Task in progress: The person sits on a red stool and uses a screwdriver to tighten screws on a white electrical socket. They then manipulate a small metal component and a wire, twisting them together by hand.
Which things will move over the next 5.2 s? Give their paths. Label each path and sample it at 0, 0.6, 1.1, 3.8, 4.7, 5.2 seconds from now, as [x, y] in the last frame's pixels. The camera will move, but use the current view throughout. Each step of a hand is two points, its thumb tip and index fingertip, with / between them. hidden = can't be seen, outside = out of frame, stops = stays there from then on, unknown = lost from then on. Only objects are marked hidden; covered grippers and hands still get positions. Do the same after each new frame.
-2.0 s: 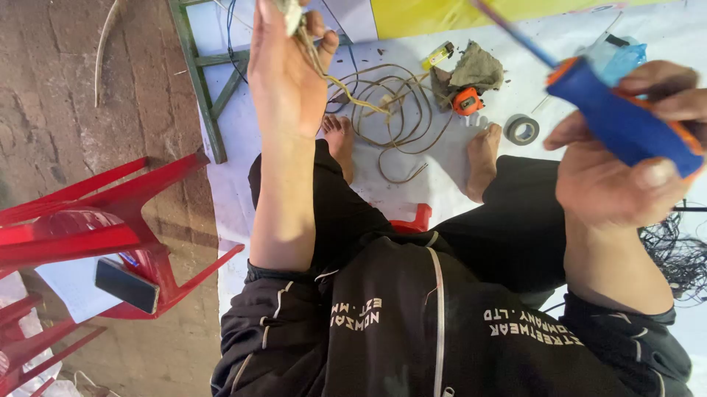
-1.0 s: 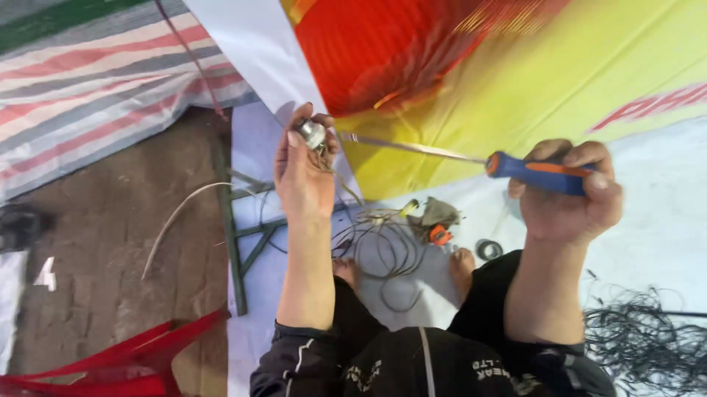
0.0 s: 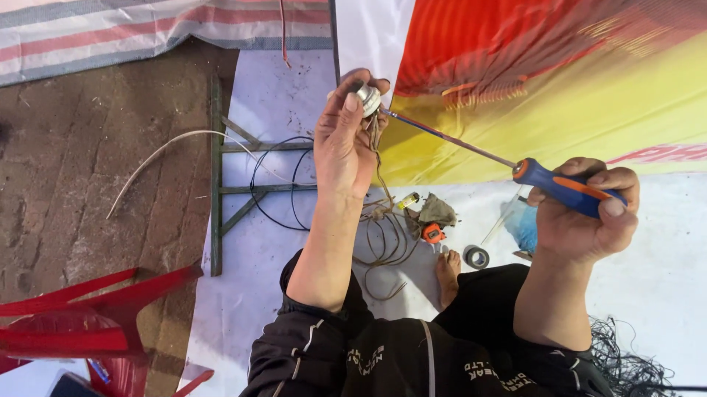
blue and orange screwdriver: [524, 171] [515, 148] [532, 170] [586, 255] [517, 248] [517, 244]
white lamp socket with beige cord: [367, 99] [356, 105] [352, 111] hidden [479, 172] [473, 168]
left hand: [355, 97]/[366, 78] [360, 118]/[353, 76] [337, 109]/[348, 97] unknown
right hand: [610, 202]/[596, 185] [548, 184]/[566, 162] [573, 207]/[592, 197] [599, 281]/[571, 261] [523, 262]/[519, 250] [527, 254]/[519, 246]

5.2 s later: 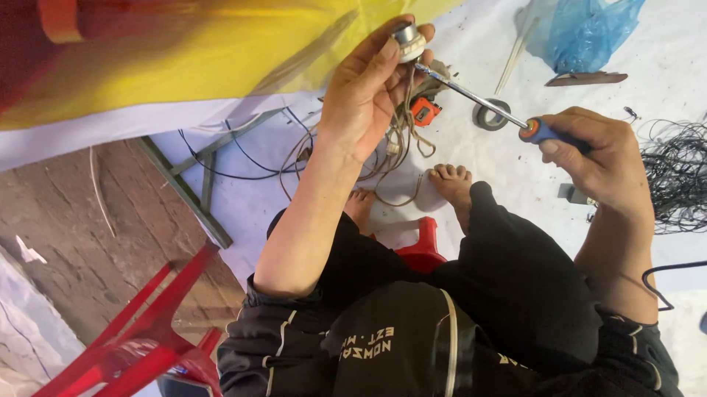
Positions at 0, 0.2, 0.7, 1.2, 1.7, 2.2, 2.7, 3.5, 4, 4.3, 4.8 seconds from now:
blue and orange screwdriver: [526, 128] [527, 129] [509, 138] [500, 142] [507, 122] [491, 127] [502, 117] [494, 136] [498, 133] stops
white lamp socket with beige cord: [408, 43] [406, 41] [399, 49] [384, 58] [375, 48] [377, 52] [386, 56] [390, 58] stops
left hand: [395, 50]/[409, 23] [392, 48]/[405, 19] [395, 60]/[403, 23] [384, 73]/[391, 32] [377, 60]/[378, 28] [375, 60]/[381, 37] [382, 56]/[390, 44] [390, 65]/[396, 49] [395, 67]/[402, 52] stops
right hand: [541, 145]/[531, 127] [543, 144]/[532, 130] [525, 160]/[508, 143] [509, 161]/[501, 152] [505, 129]/[520, 110] [488, 144]/[496, 121] [498, 128]/[509, 106] [482, 153]/[497, 129] [486, 152]/[502, 131] [495, 152]/[504, 127] [503, 153]/[503, 132]

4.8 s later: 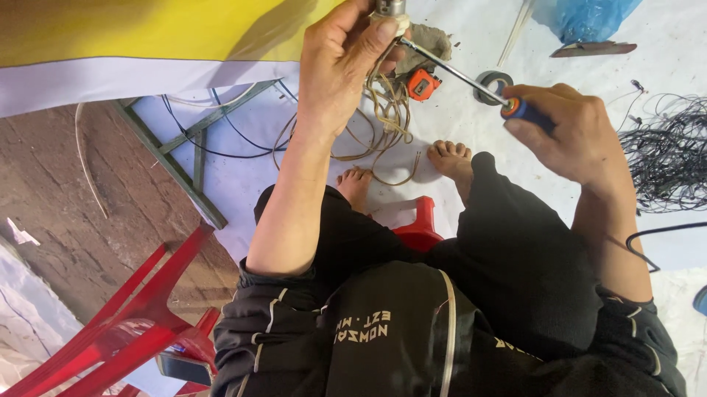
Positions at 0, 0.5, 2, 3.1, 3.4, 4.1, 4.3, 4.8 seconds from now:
blue and orange screwdriver: [507, 105] [502, 107] [495, 109] [498, 109] [500, 107] [496, 109] [495, 113] [493, 117]
left hand: [394, 23]/[398, 11] [396, 23]/[399, 1] [402, 23]/[400, 17] [392, 43]/[405, 23] [392, 38]/[400, 19] [385, 35]/[386, 5] [385, 37]/[386, 18] [384, 40]/[384, 2]
right hand: [508, 123]/[508, 101] [505, 125]/[513, 118] [497, 127]/[507, 118] [500, 128]/[506, 125] [497, 126]/[513, 115] [501, 129]/[503, 119] [502, 130]/[502, 119] [501, 133]/[498, 126]

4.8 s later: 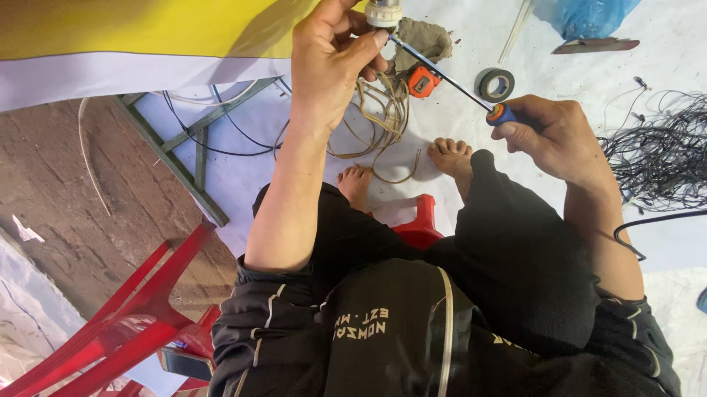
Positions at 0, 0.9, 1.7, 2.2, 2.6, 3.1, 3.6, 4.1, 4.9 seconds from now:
blue and orange screwdriver: [493, 112] [497, 111] [496, 115] [505, 112] [513, 130] [488, 130] [471, 119] [462, 123] [463, 116]
white lamp socket with beige cord: [383, 13] [385, 14] [384, 15] [377, 15] [339, 41] [300, 62] [293, 62] [290, 62] [299, 72]
left hand: [382, 34]/outside [384, 37]/outside [382, 38]/[384, 4] [387, 37]/[382, 19] [345, 65]/[338, 24] [311, 81]/[305, 62] [304, 80]/[297, 58] [300, 79]/[292, 59] [308, 88]/[296, 59]
right hand: [500, 128]/[498, 122] [505, 126]/[500, 128] [506, 128]/[499, 135] [515, 128]/[508, 129] [522, 147]/[522, 138] [503, 152]/[492, 140] [484, 134]/[477, 121] [474, 141]/[469, 124] [473, 134]/[471, 118]

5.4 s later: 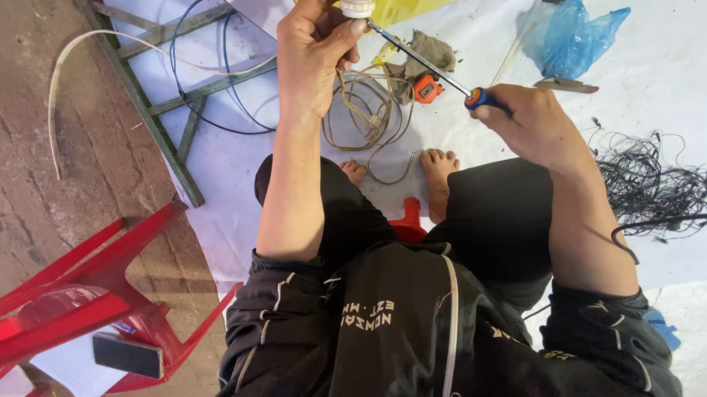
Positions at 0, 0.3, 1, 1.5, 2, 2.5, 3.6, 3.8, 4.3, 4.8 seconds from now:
blue and orange screwdriver: [472, 96] [481, 92] [475, 94] [479, 91] [484, 89] [480, 89] [503, 81] [519, 73] [474, 58] [494, 53]
white lamp socket with beige cord: [357, 8] [363, 11] [360, 15] [362, 15] [365, 17] [363, 19] [371, 20] [393, 24] [426, 35] [422, 27]
left hand: [363, 24]/[357, 15] [369, 27]/[363, 16] [366, 27]/[361, 15] [369, 27]/[361, 21] [372, 28]/[363, 21] [366, 31]/[363, 26] [375, 32]/[375, 25] [395, 35]/[397, 28] [424, 50]/[428, 26] [424, 35]/[425, 19]
right hand: [474, 109]/[483, 113] [473, 110]/[500, 89] [480, 107]/[491, 93] [473, 108]/[493, 92] [474, 109]/[500, 84] [475, 106]/[499, 87] [482, 87]/[511, 64] [476, 73]/[489, 72] [429, 54]/[443, 47] [456, 56]/[459, 62]

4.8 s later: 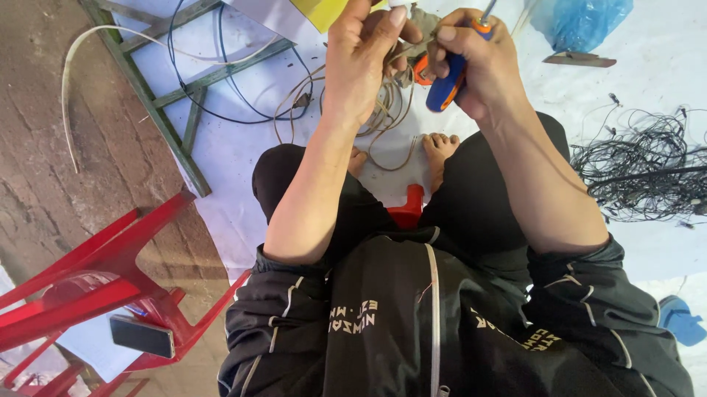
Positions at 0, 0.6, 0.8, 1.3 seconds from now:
blue and orange screwdriver: [479, 29] [494, 20] [497, 20] [458, 60]
white lamp socket with beige cord: [400, 4] [435, 23] [440, 24] hidden
left hand: [401, 12]/outside [430, 54]/[425, 2] [437, 47]/outside outside
right hand: [438, 34]/[443, 41] [454, 23]/[454, 20] [456, 27]/[457, 18] [434, 82]/[427, 51]

